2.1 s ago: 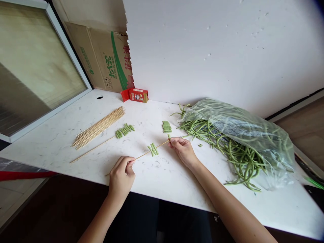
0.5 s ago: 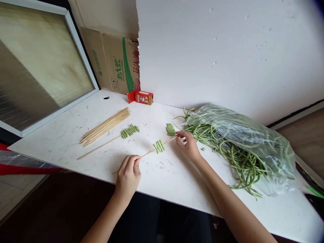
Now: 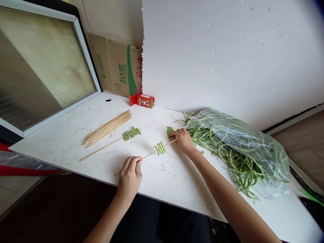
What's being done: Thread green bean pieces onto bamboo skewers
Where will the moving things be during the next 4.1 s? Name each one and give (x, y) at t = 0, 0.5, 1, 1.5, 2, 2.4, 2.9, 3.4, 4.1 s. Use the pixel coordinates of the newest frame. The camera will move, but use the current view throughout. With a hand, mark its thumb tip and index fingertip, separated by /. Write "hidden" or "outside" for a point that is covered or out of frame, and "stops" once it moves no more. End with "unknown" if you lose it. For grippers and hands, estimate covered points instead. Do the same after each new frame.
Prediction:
cut green bean piece: (172, 136) (175, 137) (180, 143) (180, 143) (180, 144) (181, 144) (180, 144) (179, 145) (177, 146)
right hand: (173, 137)/(171, 138) (176, 137)/(175, 139) (182, 143)/(178, 144) (181, 143)/(177, 144) (181, 143)/(177, 144) (181, 143)/(177, 143) (181, 143)/(176, 143) (179, 143)/(175, 144) (178, 144)/(173, 145)

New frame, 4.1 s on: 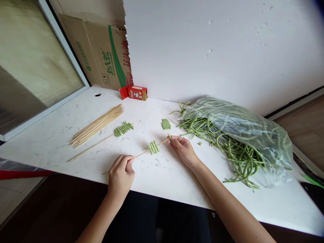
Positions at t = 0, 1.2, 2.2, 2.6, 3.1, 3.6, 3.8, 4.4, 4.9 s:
cut green bean piece: (157, 146) (157, 145) (158, 147) (159, 147) (157, 145) (154, 141) (154, 141) (154, 140) (156, 142)
cut green bean piece: (170, 139) (170, 137) (166, 141) (163, 143) (159, 143) (156, 140) (156, 140) (156, 139) (158, 141)
cut green bean piece: (167, 128) (167, 128) (167, 128) (167, 128) (167, 128) (167, 128) (167, 128) (172, 129) (173, 132)
right hand: (172, 137)/(167, 139) (172, 138)/(171, 140) (168, 141)/(167, 144) (163, 145)/(163, 147) (171, 139)/(166, 141) (169, 129)/(167, 128) (169, 129)/(168, 129) (174, 130)/(173, 133) (174, 132)/(171, 135)

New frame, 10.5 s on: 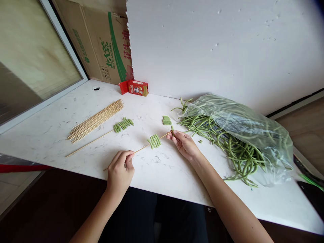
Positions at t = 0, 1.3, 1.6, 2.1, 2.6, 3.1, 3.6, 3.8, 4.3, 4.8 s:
right hand: (174, 131)/(170, 133) (173, 134)/(171, 134) (172, 135)/(170, 135) (172, 136)/(169, 137) (169, 137)/(167, 139) (172, 136)/(171, 136) (171, 138)/(170, 136) (171, 138)/(170, 136) (174, 134)/(172, 134) (176, 131)/(172, 131)

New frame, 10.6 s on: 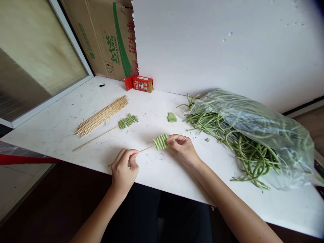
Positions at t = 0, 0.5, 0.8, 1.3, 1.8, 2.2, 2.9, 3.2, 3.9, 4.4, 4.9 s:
cut green bean piece: (173, 121) (173, 121) (173, 121) (172, 121) (173, 121) (180, 128) stops
right hand: (168, 139)/(169, 141) (188, 126)/(180, 130) (179, 126)/(176, 122) (174, 122)/(173, 123) (176, 123)/(175, 124) (182, 130)/(180, 132) (183, 130)/(178, 133) stops

